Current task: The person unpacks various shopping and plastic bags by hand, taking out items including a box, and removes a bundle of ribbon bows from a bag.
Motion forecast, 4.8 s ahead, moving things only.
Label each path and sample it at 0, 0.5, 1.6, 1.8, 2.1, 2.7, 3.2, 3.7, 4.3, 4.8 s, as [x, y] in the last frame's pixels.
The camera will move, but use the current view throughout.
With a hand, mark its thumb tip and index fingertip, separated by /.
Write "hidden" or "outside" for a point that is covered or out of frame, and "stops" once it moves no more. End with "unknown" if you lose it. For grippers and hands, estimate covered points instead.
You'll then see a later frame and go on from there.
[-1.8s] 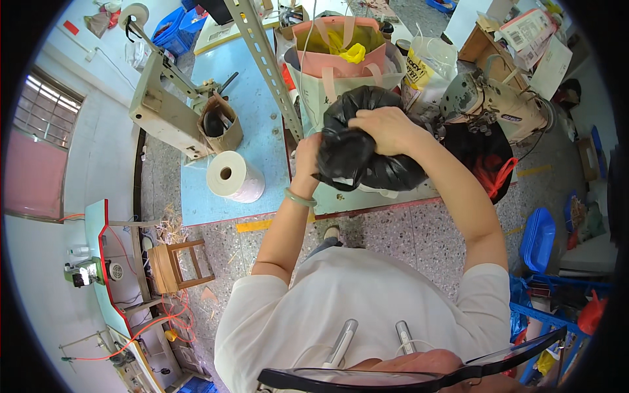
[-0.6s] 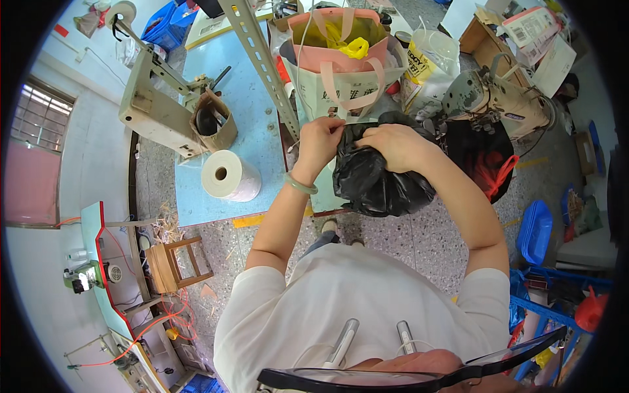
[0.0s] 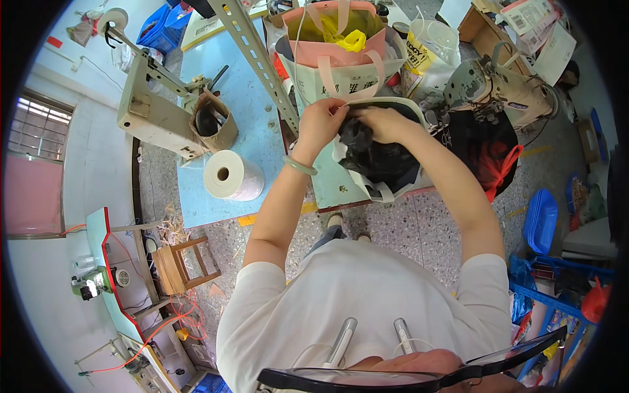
stuffed black plastic bag: [378, 152] [368, 126] [378, 134] [381, 139] [384, 143] [372, 140] [369, 133] [347, 129] [386, 132] [386, 127]
small white tote bag: [383, 162] [364, 136] [363, 143] [368, 153] [368, 153] [368, 153] [391, 142] [362, 146] [383, 140] [384, 131]
left hand: [346, 109]/[341, 105] [333, 100]/[330, 98] [356, 168]/[355, 162] [369, 163]/[363, 127] [382, 115]/[384, 97] [362, 145]/[367, 138] [348, 103]/[360, 90] [329, 158]/[334, 153] [353, 147]/[364, 141] [335, 146]/[341, 139]
right hand: [364, 131]/[354, 124] [394, 125]/[385, 114] [411, 146]/[414, 142] [398, 155]/[408, 123] [420, 133]/[421, 108] [367, 171]/[368, 164] [379, 147]/[380, 136] [377, 164]/[371, 153] [408, 142]/[381, 144] [425, 151]/[421, 144]

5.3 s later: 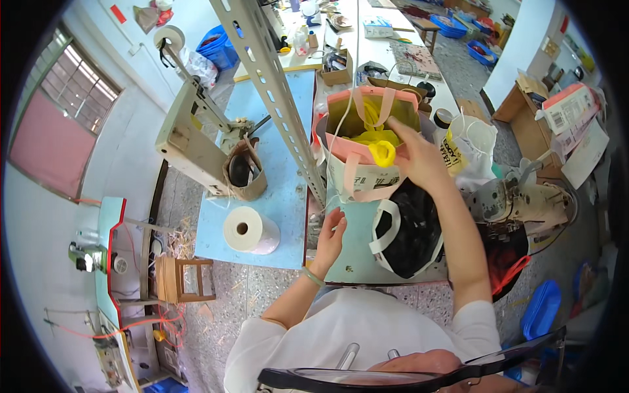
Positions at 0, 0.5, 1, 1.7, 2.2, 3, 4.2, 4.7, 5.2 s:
pink tote bag with yellow plastic inside: [371, 128] [401, 99] [454, 93] [396, 76] [391, 109] [364, 159] [361, 133] stops
large white printed tote bag: [362, 179] [362, 179] [382, 149] [355, 152] [348, 168] [405, 158] [349, 189] stops
brown paper bag: [398, 88] [398, 88] [398, 88] [398, 88] [398, 88] [398, 88] [404, 86] [433, 142] [470, 273]
left hand: [343, 221]/[339, 209] [337, 230]/[338, 219] [368, 186]/[383, 176] [348, 196]/[361, 188] [340, 185]/[352, 177] [339, 204]/[350, 200] [345, 214]/[348, 195] [354, 228]/[360, 207] [393, 286]/[429, 295]
right hand: [401, 146]/[402, 123] [440, 112]/[442, 105] [505, 70]/[510, 67] [474, 46]/[478, 40] [449, 139]/[452, 129] [397, 221]/[397, 213] [414, 58]/[417, 63] unknown

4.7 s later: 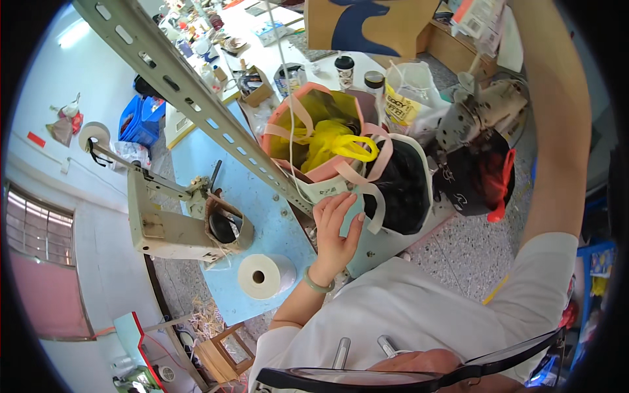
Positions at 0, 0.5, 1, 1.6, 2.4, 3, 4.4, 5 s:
brown paper bag: [377, 102] [478, 187] [562, 337] [503, 308] [485, 306] [451, 302] [320, 229] [361, 239]
black tote bag: [474, 177] [474, 177] [474, 177] [474, 177] [474, 177] [474, 177] [480, 174] [494, 170]
left hand: [360, 218]/[356, 198] [424, 244]/[456, 233] [461, 269]/[469, 270] [465, 272]/[472, 271] [449, 253]/[456, 250] [415, 291]/[422, 287] [330, 272]/[334, 272] [473, 242]/[475, 235]

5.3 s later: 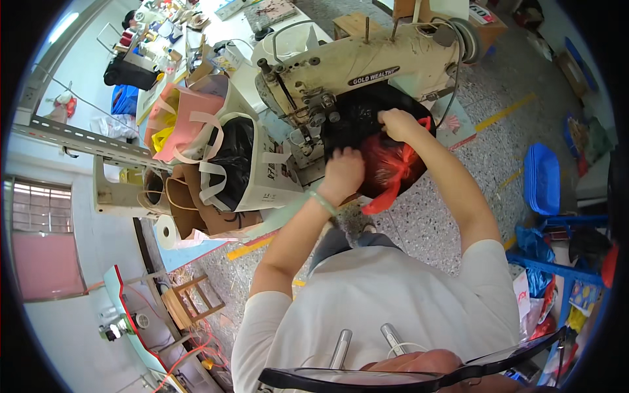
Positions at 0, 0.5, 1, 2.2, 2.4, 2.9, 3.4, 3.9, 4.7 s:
thin black plastic bag: [364, 116] [361, 120] [357, 124] [361, 119] [363, 123] [369, 124] [365, 127] [368, 125] [361, 149]
left hand: [362, 164]/[354, 158] [362, 145]/[355, 140] [348, 126]/[345, 124] [355, 128]/[352, 121] [359, 140]/[352, 135] [367, 145]/[354, 140] [367, 143]/[360, 141] [354, 155]/[348, 153] [370, 191]/[376, 175]
right hand: [383, 128]/[382, 120] [372, 122]/[365, 116] [368, 125]/[365, 120] [365, 119]/[355, 108] [371, 113]/[369, 107] [388, 110]/[389, 109] [382, 122]/[377, 111] [403, 98]/[402, 103] [362, 143]/[348, 127]

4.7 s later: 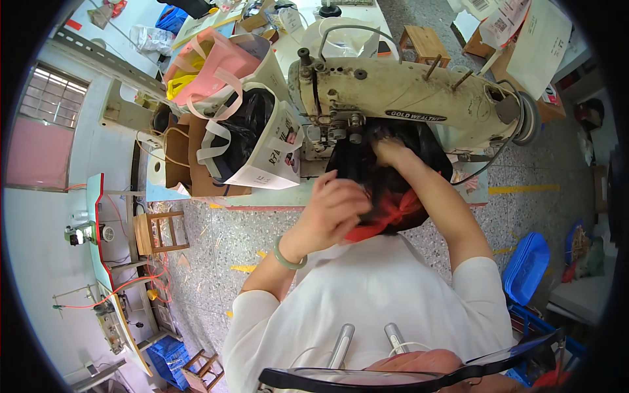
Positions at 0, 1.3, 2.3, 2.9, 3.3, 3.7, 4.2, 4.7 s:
black tote bag: [389, 175] [387, 176] [382, 173] [391, 172] [388, 168] [371, 167] [401, 176] [468, 192]
thin black plastic bag: [371, 172] [372, 176] [373, 182] [414, 147] [398, 132] [376, 128] hidden hidden
bundle of dark red ribbon bows: hidden [382, 140] [443, 178] [458, 231] [456, 244] [447, 254] [496, 274] [539, 232]
left hand: [358, 223]/[371, 213] [350, 187]/[365, 191] [362, 194]/[377, 183] [393, 145]/[401, 136] [413, 158]/[426, 145] [366, 147]/[364, 142] [390, 159]/[393, 145] [525, 203]/[523, 206]
right hand: [376, 163]/[370, 140] [390, 144]/[375, 127] [456, 185]/[453, 165] [468, 239]/[469, 221] [464, 252]/[465, 234] [457, 263]/[456, 248] [501, 279]/[502, 267] [544, 237]/[541, 226]

